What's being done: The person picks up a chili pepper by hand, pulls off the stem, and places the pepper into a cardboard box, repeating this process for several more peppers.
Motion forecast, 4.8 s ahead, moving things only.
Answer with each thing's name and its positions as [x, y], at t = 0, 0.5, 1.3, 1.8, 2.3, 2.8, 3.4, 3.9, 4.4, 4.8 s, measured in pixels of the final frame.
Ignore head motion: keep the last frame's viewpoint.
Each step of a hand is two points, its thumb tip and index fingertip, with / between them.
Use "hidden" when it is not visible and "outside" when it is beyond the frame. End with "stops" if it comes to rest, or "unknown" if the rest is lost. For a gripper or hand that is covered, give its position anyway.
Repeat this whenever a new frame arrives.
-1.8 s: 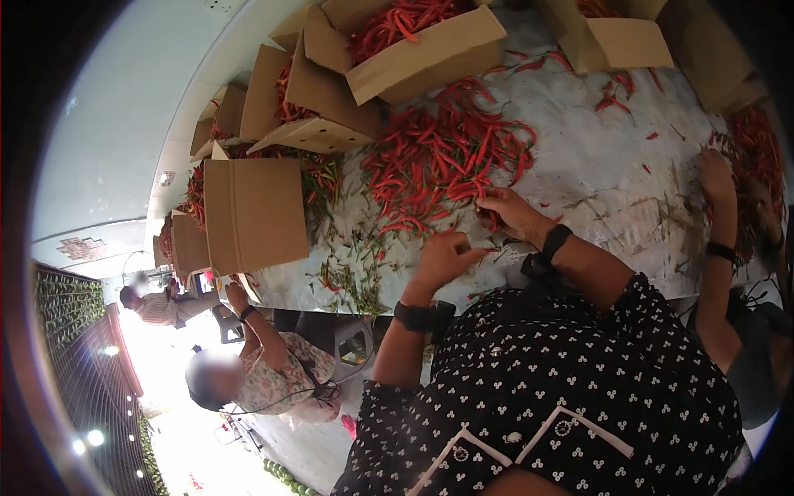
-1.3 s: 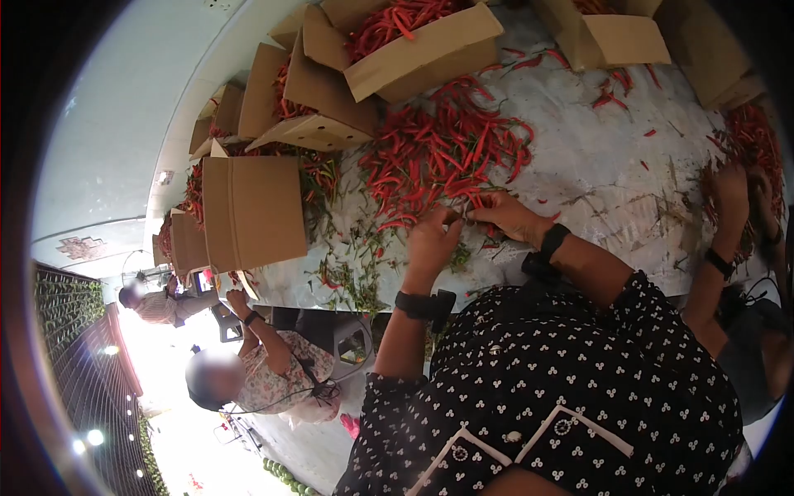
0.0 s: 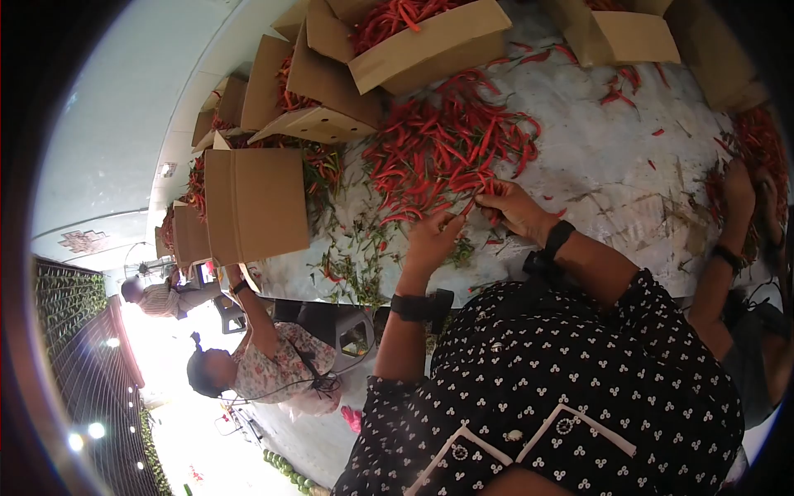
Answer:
red chili pepper: [468, 208] [468, 204] [389, 163] hidden hidden hidden hidden hidden hidden hidden
orange-green chili pepper: hidden hidden hidden hidden hidden hidden hidden [457, 203] [466, 213] [430, 214]
left hand: [459, 220]/[456, 225] [460, 220]/[462, 223] [387, 179]/[390, 181] [358, 130]/[352, 128] [440, 195]/[428, 187] [464, 199]/[456, 196] [442, 208]/[432, 210] [454, 214]/[450, 218] [460, 230]/[450, 230] [433, 223]/[433, 228]
right hand: [478, 198]/[476, 194] [482, 193]/[476, 193] [481, 196]/[473, 197] [483, 196]/[477, 196] [479, 202]/[475, 200] [473, 210]/[473, 211] [482, 192]/[483, 196] [477, 200]/[475, 195] [476, 203]/[478, 198] [483, 196]/[483, 194]

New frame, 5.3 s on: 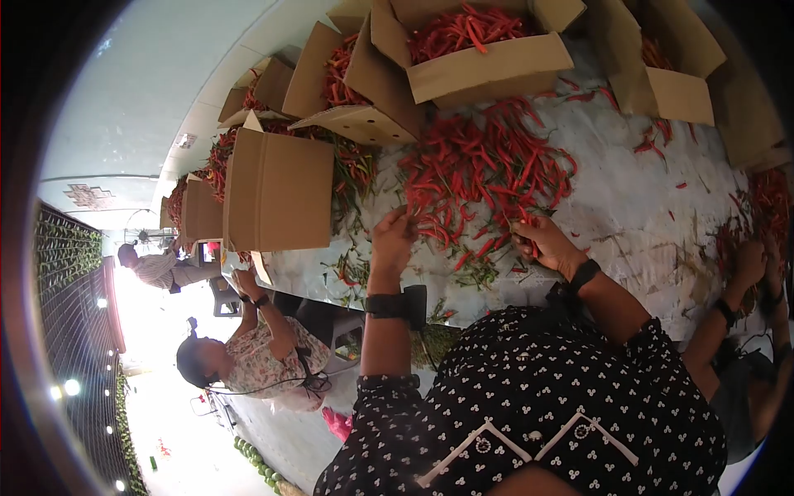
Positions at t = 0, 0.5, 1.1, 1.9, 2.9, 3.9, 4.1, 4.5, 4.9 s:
orange-green chili pepper: [411, 208] [342, 183] hidden hidden hidden hidden hidden hidden hidden
left hand: [402, 214]/[409, 206] [343, 183]/[346, 176] [323, 135]/[312, 126] [463, 227]/[457, 217] [506, 240]/[506, 236] [504, 232]/[505, 231] [503, 228]/[505, 230] [484, 223]/[476, 223] [505, 228]/[497, 218]

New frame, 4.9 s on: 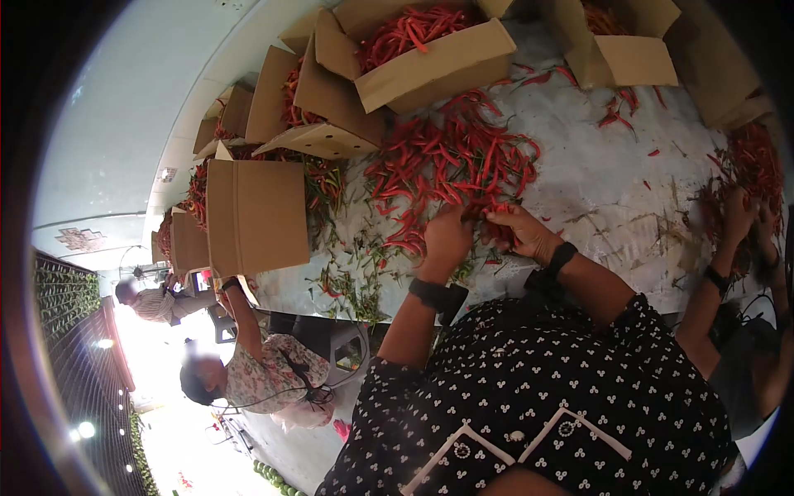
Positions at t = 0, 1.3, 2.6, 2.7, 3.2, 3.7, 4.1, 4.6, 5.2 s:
handful of red chili peppers: [499, 228] [473, 90] hidden hidden hidden hidden hidden hidden hidden
handful of red chili peppers: hidden hidden hidden [448, 197] [465, 207] [468, 218] [470, 218] [472, 224] [488, 228]
left hand: [472, 223]/[463, 213] [441, 234]/[438, 239] [445, 215]/[440, 211] [445, 218]/[440, 214] [451, 229]/[453, 229] [446, 225]/[448, 223] [449, 226]/[446, 223] [434, 233]/[439, 234] [454, 240]/[448, 228]
right hand: [489, 215]/[483, 215] [452, 68]/[455, 77] [458, 188]/[462, 190] [452, 204]/[455, 207] [466, 191]/[463, 200] [464, 217]/[460, 217] [461, 225]/[460, 221] [467, 229]/[458, 224] [475, 230]/[474, 227]

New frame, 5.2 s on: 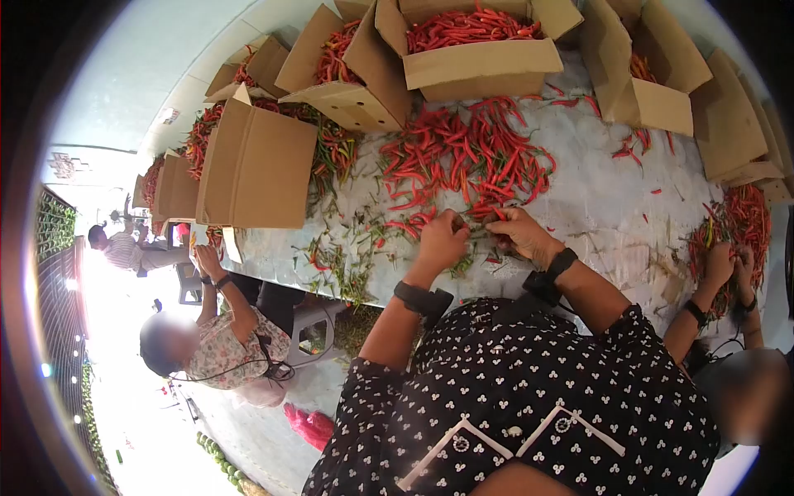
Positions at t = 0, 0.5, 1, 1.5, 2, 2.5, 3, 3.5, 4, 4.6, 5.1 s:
left hand: [462, 231]/[457, 219] [457, 219]/[457, 223] [430, 247]/[419, 244] [435, 252]/[434, 243] [473, 241]/[469, 226] [438, 229]/[431, 219] [468, 241]/[462, 230] [465, 237]/[463, 232] [420, 221]/[415, 211] [477, 226]/[470, 219] [473, 227]/[471, 232]
right hand: [486, 224]/[485, 222] [471, 231]/[470, 226] [483, 227]/[479, 224] [480, 226]/[478, 227] [482, 225]/[477, 220] [491, 212]/[490, 212] [483, 223]/[480, 221] [483, 224]/[479, 221] [490, 216]/[485, 217] [485, 226]/[480, 221] [481, 239]/[474, 229]

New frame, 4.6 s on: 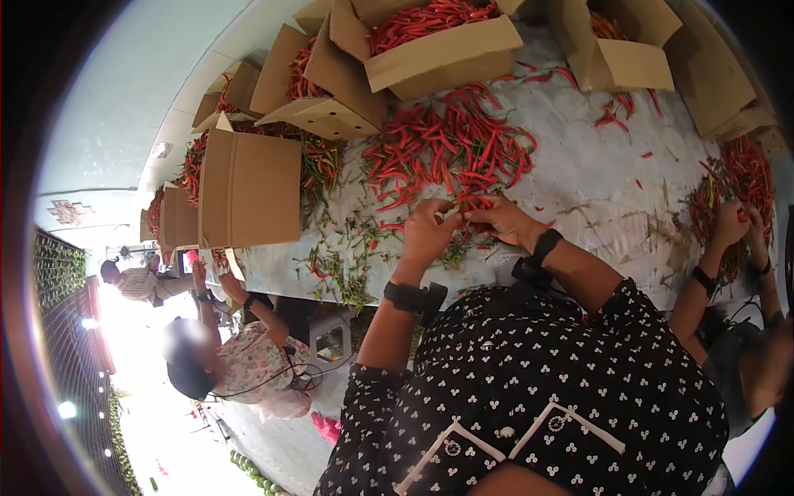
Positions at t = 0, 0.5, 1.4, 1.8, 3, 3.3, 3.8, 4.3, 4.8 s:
left hand: [459, 217]/[453, 210] [456, 218]/[456, 223] [443, 207]/[441, 205] [456, 208]/[452, 213] [444, 206]/[446, 211] [458, 205]/[456, 212] [442, 218]/[441, 212] [443, 216]/[439, 208] [450, 228]/[453, 214]
right hand: [468, 215]/[463, 210] [466, 229]/[459, 220] [470, 216]/[466, 211] [468, 222]/[463, 214] [468, 217]/[464, 212] [466, 224]/[460, 212] [469, 222]/[460, 207] [476, 201]/[475, 200] [467, 210]/[468, 206]

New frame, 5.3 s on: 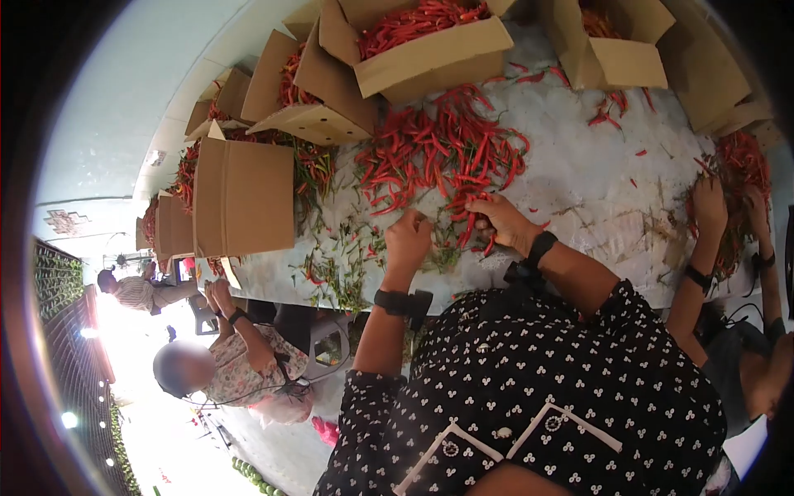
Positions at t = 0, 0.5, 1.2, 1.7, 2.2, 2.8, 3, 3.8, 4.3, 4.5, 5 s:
handful of red chili peppers: [478, 223] [457, 57] hidden hidden hidden hidden hidden hidden hidden hidden hidden
small red chili peppers: hidden hidden hidden [496, 226] [476, 209] [478, 229] [500, 214] [491, 222] [491, 226] [493, 223] [497, 221]
short red chili pepper: hidden hidden [460, 206] [460, 206] [460, 206] [460, 206] [460, 206] [460, 206] [471, 214] [475, 215] [461, 213]
left hand: [425, 222]/[422, 219] [423, 228]/[424, 226] [393, 244]/[390, 241] [404, 228]/[402, 220] [435, 224]/[430, 218] [467, 240]/[466, 243] [459, 238]/[458, 233] [454, 221]/[446, 217] [468, 224]/[464, 217] [470, 224]/[466, 216] [462, 225]/[453, 225]
right hand: [467, 205]/[469, 204] [461, 32]/[462, 35] [492, 242]/[486, 234] [500, 230]/[498, 228] [464, 221]/[464, 218] [471, 213]/[471, 222] [491, 201]/[489, 203] [483, 209]/[483, 212] [481, 211]/[477, 211] [481, 208]/[479, 210] [490, 203]/[491, 206]

